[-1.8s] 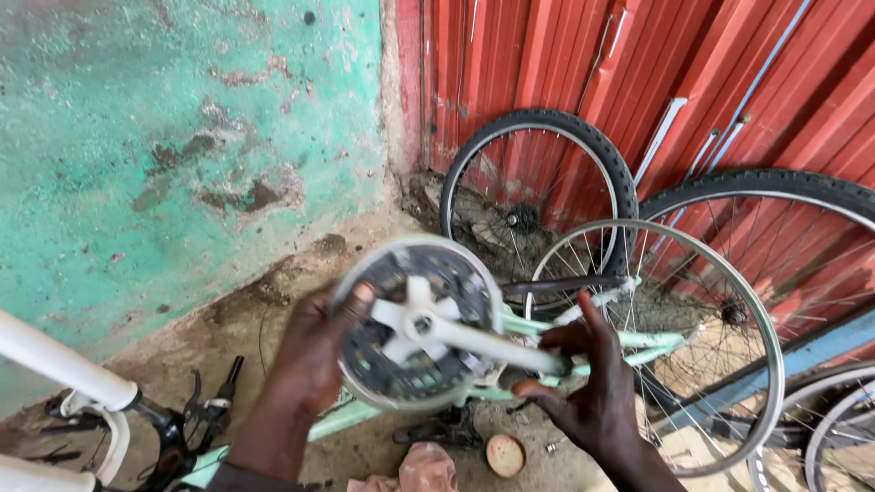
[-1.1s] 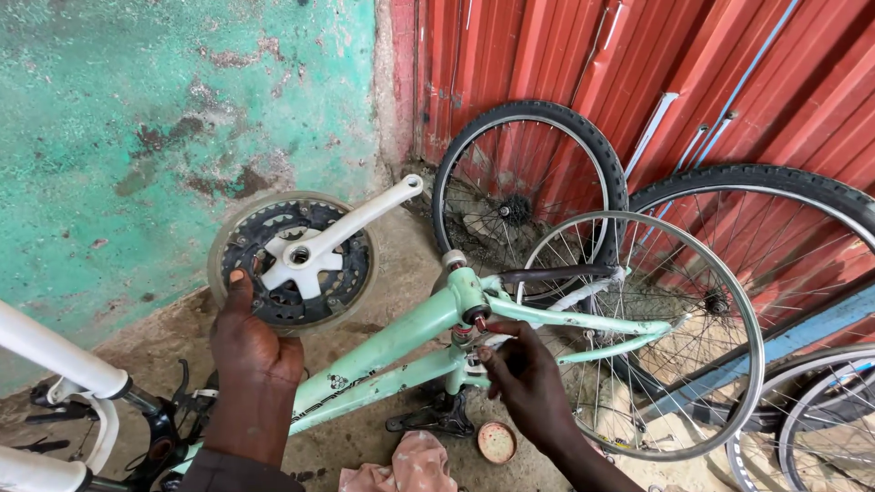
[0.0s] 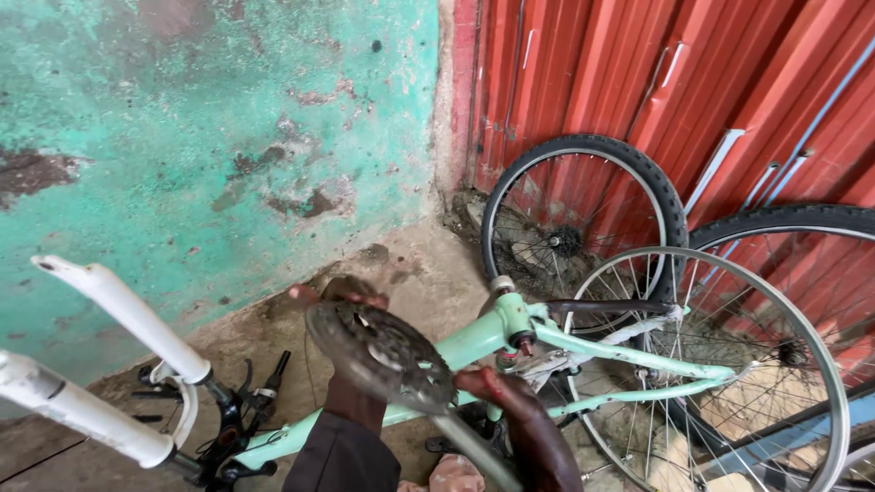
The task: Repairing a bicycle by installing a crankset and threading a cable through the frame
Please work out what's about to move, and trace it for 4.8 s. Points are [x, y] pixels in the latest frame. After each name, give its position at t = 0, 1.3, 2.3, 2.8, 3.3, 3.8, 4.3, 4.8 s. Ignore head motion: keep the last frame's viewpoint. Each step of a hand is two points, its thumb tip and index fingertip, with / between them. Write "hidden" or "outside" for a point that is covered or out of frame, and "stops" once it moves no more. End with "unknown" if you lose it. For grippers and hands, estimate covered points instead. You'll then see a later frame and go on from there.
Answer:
crankset with chainrings and white arm: [383, 359] [390, 401] [390, 410] [421, 415] [423, 408] [412, 404] [511, 350] [582, 385]
left hand: [342, 314]/[358, 298] [337, 260]/[389, 326] [355, 265]/[394, 330] [409, 271]/[438, 331] [394, 268]/[445, 329] [329, 282]/[398, 329] [403, 313]/[449, 315] [471, 270]/[489, 269]
right hand: [485, 428]/[474, 386] [423, 403]/[467, 344] [460, 457]/[422, 396] [480, 469]/[444, 418] [469, 485]/[452, 402] [594, 409]/[518, 380] [582, 396]/[582, 351] [619, 350]/[595, 331]

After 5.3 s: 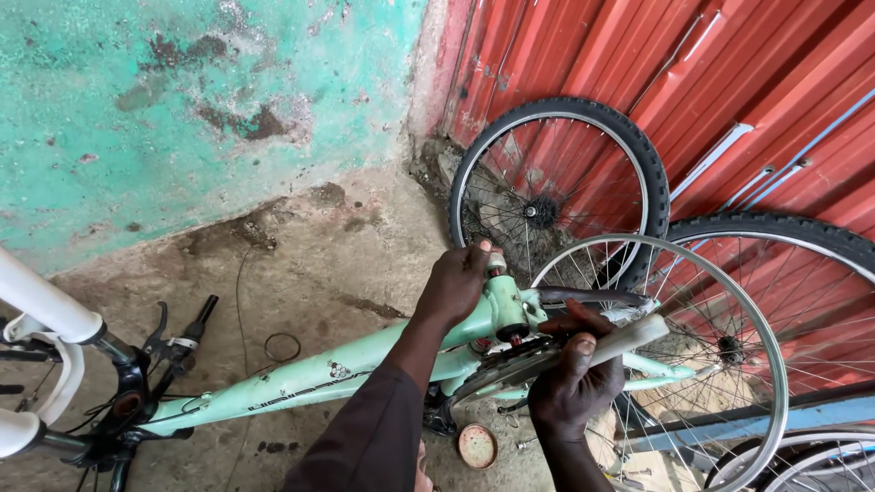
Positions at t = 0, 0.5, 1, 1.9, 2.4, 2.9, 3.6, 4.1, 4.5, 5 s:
crankset with chainrings and white arm: [533, 362] [530, 354] [528, 353] [548, 352] [509, 327] [518, 348] [508, 337] [512, 332] [521, 347] [508, 333]
single white crank arm: [473, 281] [473, 281] [473, 281] [473, 281] [476, 201] [453, 296] [447, 221] [435, 245] [472, 282] [505, 201]
left hand: [487, 246]/[499, 261] [491, 254]/[497, 256] [493, 261]/[499, 257] [468, 231]/[466, 244] [316, 209]/[333, 211] [249, 227]/[269, 228] [297, 224]/[310, 225] [323, 225]/[331, 230] [340, 230]/[340, 226] [378, 241]/[382, 250]
right hand: [590, 338]/[576, 304] [619, 337]/[593, 307] [613, 326]/[585, 299] [631, 288]/[799, 291] [514, 410]/[515, 386] [579, 361]/[610, 311] [528, 409]/[549, 350] [597, 368]/[609, 357] [547, 403]/[524, 414] [536, 404]/[562, 373]

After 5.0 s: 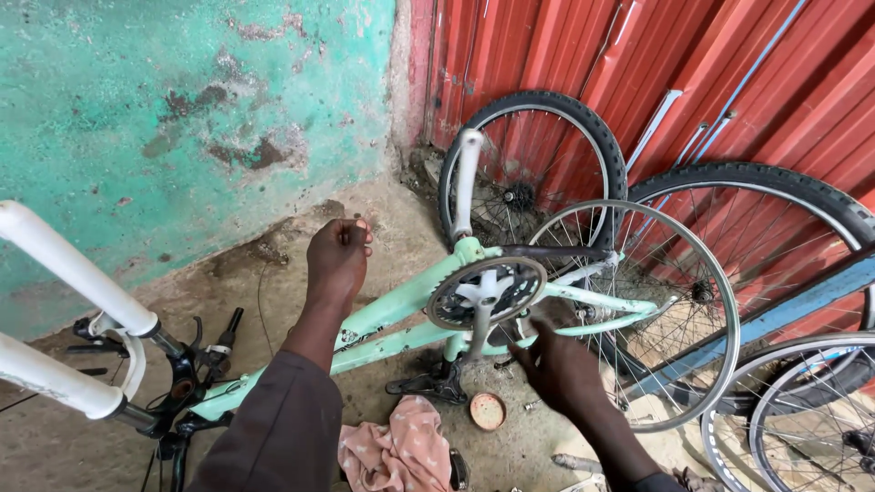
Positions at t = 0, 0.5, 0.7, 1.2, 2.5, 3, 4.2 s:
crankset with chainrings and white arm: [485, 294] [488, 297] [487, 300] [492, 297] [496, 306] [523, 355] [770, 477]
single white crank arm: [466, 182] [500, 238] [443, 254] [444, 193] [442, 197] [430, 205] hidden
left hand: [364, 227]/[368, 234] [350, 233]/[355, 234] [356, 236]/[359, 237] [428, 249]/[428, 252] [447, 197]/[448, 181] [439, 196]/[438, 192] [623, 345]/[635, 334]
right hand: [513, 349]/[536, 324] [404, 371]/[411, 310] [517, 290]/[536, 254] [498, 315]/[522, 315] [504, 326]/[502, 343] [535, 375]/[527, 386] outside

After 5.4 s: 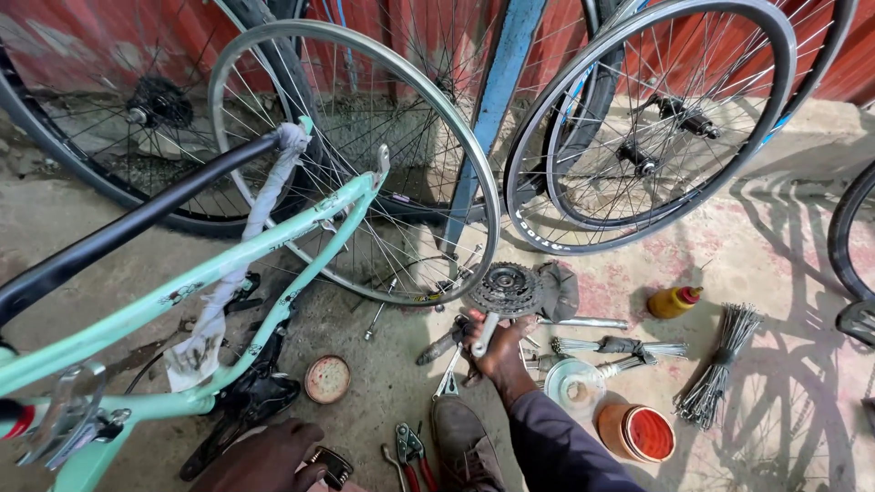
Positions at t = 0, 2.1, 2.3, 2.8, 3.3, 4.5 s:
left hand: [319, 474]/[318, 442] outside outside outside unknown
right hand: [532, 317]/[476, 310] [365, 440]/[363, 444] [377, 443]/[371, 440] [382, 445]/[373, 441] [376, 444]/[375, 442] [363, 401]/[361, 389]

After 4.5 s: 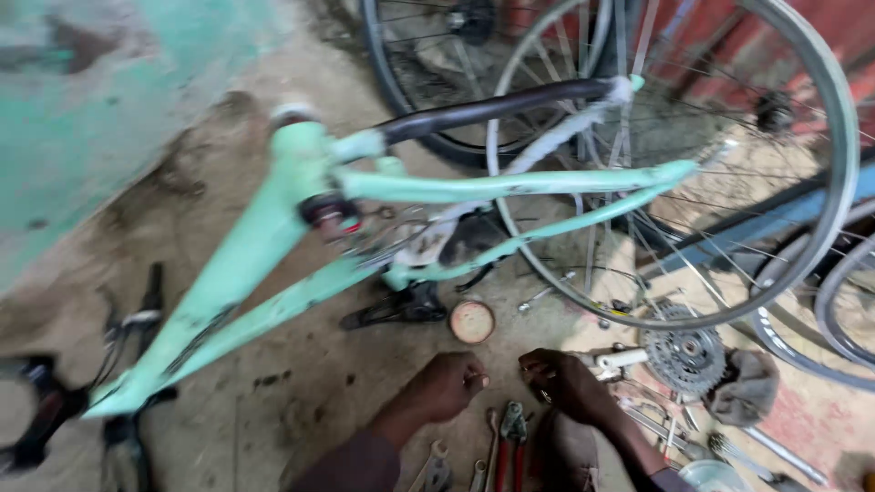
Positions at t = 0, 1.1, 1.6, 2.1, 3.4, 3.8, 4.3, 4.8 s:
thin coiled bicycle cable: hidden [227, 316] [111, 336] [128, 449] hidden [133, 374] [51, 401] [77, 436]
left hand: [479, 385]/[472, 382] [220, 291]/[231, 314] [125, 304]/[131, 330] [156, 435]/[124, 460] [159, 373]/[149, 380] [135, 363]/[144, 365] [80, 361]/[46, 408] [84, 406]/[100, 406]

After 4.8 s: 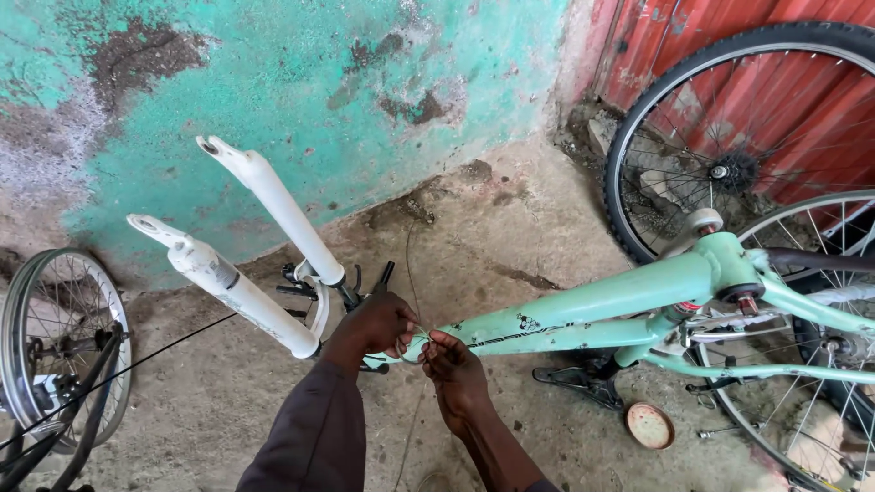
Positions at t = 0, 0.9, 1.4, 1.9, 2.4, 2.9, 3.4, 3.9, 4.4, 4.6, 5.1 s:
thin coiled bicycle cable: [416, 343] [428, 349] [424, 349] [426, 341] [428, 348] [433, 353] [450, 349] [449, 357] [443, 356] [445, 359] [453, 340]
left hand: [410, 325]/[413, 329] [433, 336]/[439, 342] [430, 330]/[438, 332] [432, 325]/[442, 325] [430, 334]/[447, 333] [430, 342]/[452, 341] [449, 345]/[456, 347] [447, 340]/[455, 340] [450, 351]/[444, 349] [450, 351]/[436, 350] [455, 334]/[441, 341]
right hand: [432, 350]/[433, 336] [443, 360]/[443, 362] [457, 340]/[447, 333] [456, 345]/[459, 321] [440, 350]/[443, 345] [447, 362]/[447, 347] [463, 325]/[434, 336] [458, 342]/[470, 352] [479, 341]/[473, 344] [469, 350]/[459, 348] [482, 342]/[478, 337]

